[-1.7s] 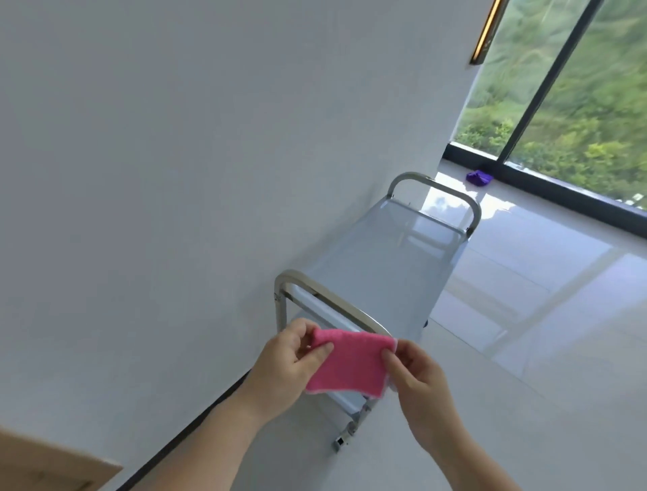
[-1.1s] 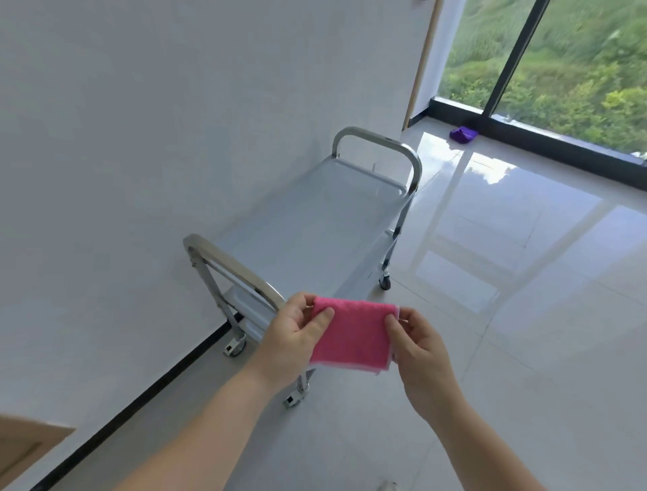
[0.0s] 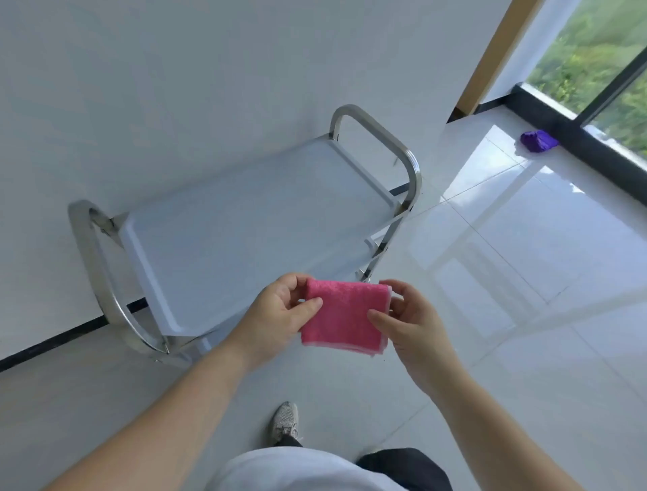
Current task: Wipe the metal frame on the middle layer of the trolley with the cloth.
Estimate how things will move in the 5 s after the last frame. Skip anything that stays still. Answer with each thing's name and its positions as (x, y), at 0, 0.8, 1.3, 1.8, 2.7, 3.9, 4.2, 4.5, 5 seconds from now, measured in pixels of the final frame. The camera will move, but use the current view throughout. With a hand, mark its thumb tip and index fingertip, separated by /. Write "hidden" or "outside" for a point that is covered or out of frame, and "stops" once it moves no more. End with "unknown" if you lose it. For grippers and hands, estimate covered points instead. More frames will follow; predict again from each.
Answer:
pink cleaning cloth: (346, 316) (352, 411) (284, 411) (247, 361) (219, 357) (232, 346) (244, 338) (257, 328) (275, 317)
left hand: (317, 300)/(321, 292) (340, 447)/(330, 435) (277, 436)/(268, 435) (245, 378)/(244, 378) (226, 390)/(225, 385) (267, 362)/(267, 357) (273, 353)/(274, 348) (281, 345)/(281, 341) (293, 330)/(293, 325)
right hand: (365, 315)/(373, 287) (357, 374)/(331, 355) (289, 380)/(288, 389) (250, 346)/(240, 351) (236, 356)/(211, 363) (248, 342)/(225, 346) (261, 333)/(239, 336) (274, 322)/(254, 326) (289, 312)/(270, 315)

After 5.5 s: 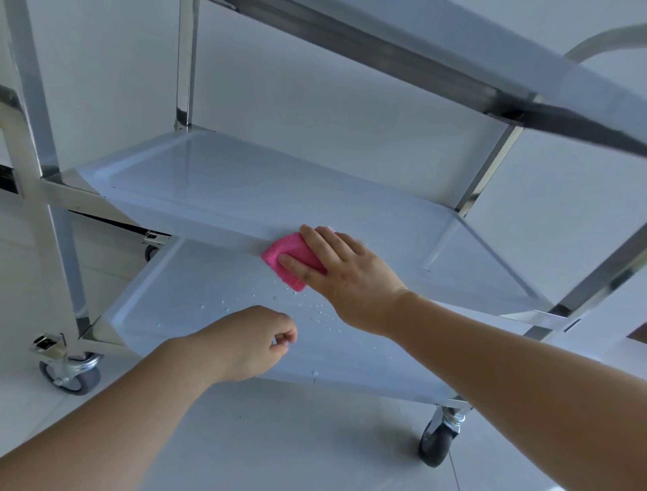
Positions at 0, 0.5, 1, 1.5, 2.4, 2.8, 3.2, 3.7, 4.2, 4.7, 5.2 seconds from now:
pink cleaning cloth: (295, 258) (341, 270) (379, 280) (412, 288) (484, 305) (525, 314) (534, 319) (538, 350) (625, 347) outside outside
left hand: (291, 337)/(298, 336) (334, 346)/(339, 346) (366, 356)/(372, 357) (392, 362)/(398, 365) (449, 367)/(454, 368) (461, 369)/(468, 372) (446, 351)/(454, 353) (529, 324)/(547, 327) (612, 305)/(636, 311) outside outside
right hand: (330, 280)/(290, 250) (374, 289)/(336, 261) (412, 294)/(373, 272) (445, 299)/(405, 279) (507, 317)/(475, 297) (549, 332)/(515, 309) (560, 348)/(524, 313) (531, 372)/(540, 322) (644, 345)/(616, 320) outside outside

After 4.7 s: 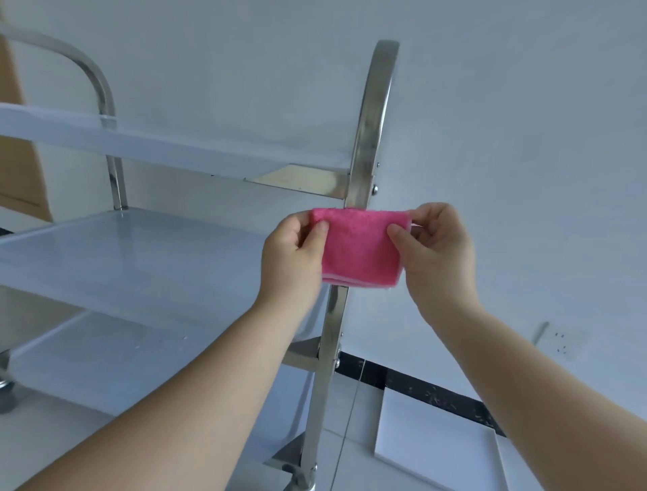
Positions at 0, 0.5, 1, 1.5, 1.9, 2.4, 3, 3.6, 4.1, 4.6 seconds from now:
pink cleaning cloth: (359, 247) (346, 241) (344, 243) (326, 331) (327, 318) (331, 244) (383, 326) (397, 305) (373, 294) (380, 266)
left hand: (319, 219)/(327, 212) (333, 218)/(330, 237) (289, 350)/(296, 355) (272, 394)/(273, 402) (268, 397)/(272, 406) (282, 351)/(281, 343) (340, 350)/(320, 337) (282, 375)/(266, 377) (302, 429)/(292, 461) (360, 324)/(352, 318)
right hand: (393, 228)/(408, 222) (337, 219)/(333, 218) (332, 231)/(334, 221) (315, 323)/(319, 313) (320, 299)/(327, 296) (323, 223)/(332, 218) (371, 315)/(376, 298) (391, 292)/(388, 279) (366, 280)/(369, 267) (375, 251)/(382, 243)

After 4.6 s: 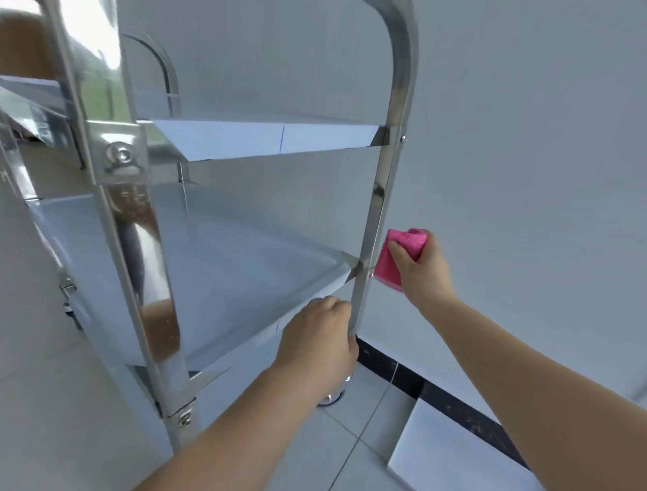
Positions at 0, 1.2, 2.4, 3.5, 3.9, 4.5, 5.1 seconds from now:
pink cleaning cloth: (400, 257) (367, 253) (371, 280) (345, 279) (335, 288) (309, 306) (279, 331)
left hand: (352, 322)/(346, 314) (325, 300)/(332, 263) (280, 449)/(283, 437) (192, 445)/(184, 431) (196, 444)/(187, 429) (198, 441)/(186, 427) (204, 435)/(188, 426)
right hand: (394, 239)/(408, 230) (359, 250)/(359, 243) (377, 294)/(365, 279) (343, 298)/(350, 263) (336, 306)/(342, 270) (308, 332)/(317, 287) (278, 360)/(281, 312)

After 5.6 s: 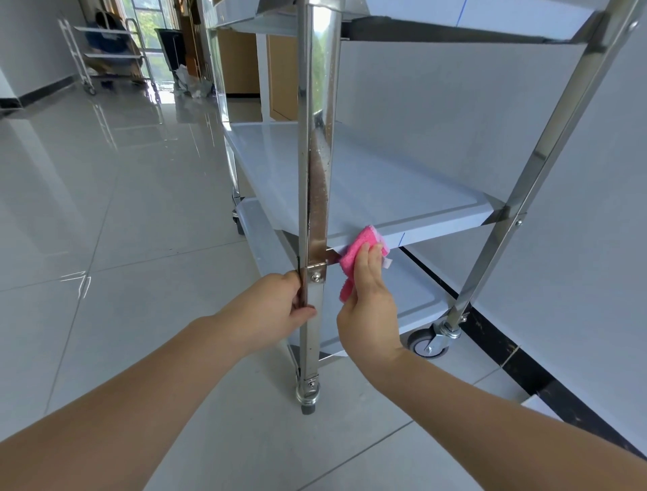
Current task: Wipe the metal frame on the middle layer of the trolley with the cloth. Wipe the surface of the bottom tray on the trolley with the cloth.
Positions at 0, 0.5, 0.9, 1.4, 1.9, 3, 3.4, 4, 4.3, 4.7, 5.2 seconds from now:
pink cleaning cloth: (362, 259) (341, 288) (381, 291) (588, 136) hidden hidden hidden outside outside (121, 147) (258, 281)
left hand: (315, 307)/(305, 294) (313, 305)/(304, 292) (360, 304)/(343, 312) (602, 176)/(551, 103) unknown
right hand: (357, 290)/(364, 237) (352, 302)/(324, 253) (411, 302)/(378, 254) (628, 142)/(639, 105) unknown

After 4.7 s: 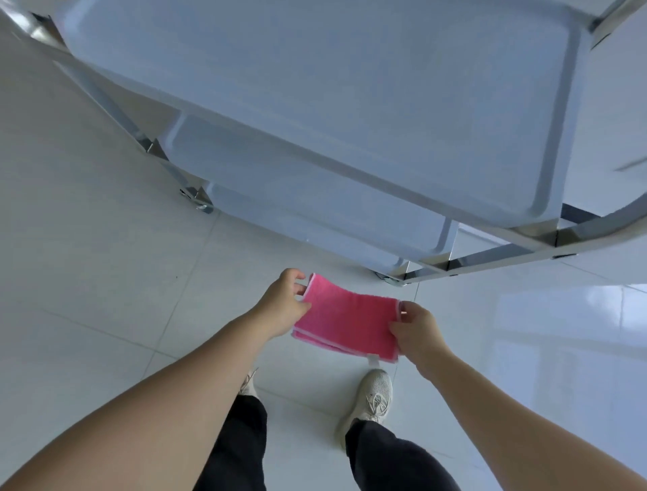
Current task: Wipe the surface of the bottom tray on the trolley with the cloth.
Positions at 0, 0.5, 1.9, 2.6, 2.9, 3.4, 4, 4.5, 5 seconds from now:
pink cleaning cloth: (348, 319) (350, 263) (384, 254) (387, 245) (398, 229) (409, 195) (416, 176) (393, 196) (368, 229)
left hand: (309, 302)/(304, 275) (325, 252)/(334, 246) (329, 237)/(333, 231) (295, 220)/(302, 212) (296, 220)/(304, 212) (298, 220)/(306, 212) (299, 220)/(308, 210) (301, 219)/(307, 214) (300, 222)/(307, 216)
right hand: (400, 332)/(386, 317) (379, 273)/(376, 257) (377, 250)/(385, 236) (373, 244)/(390, 226) (389, 226)/(396, 211) (399, 193)/(404, 180) (404, 173)/(409, 162) (383, 194)/(389, 180) (357, 226)/(367, 210)

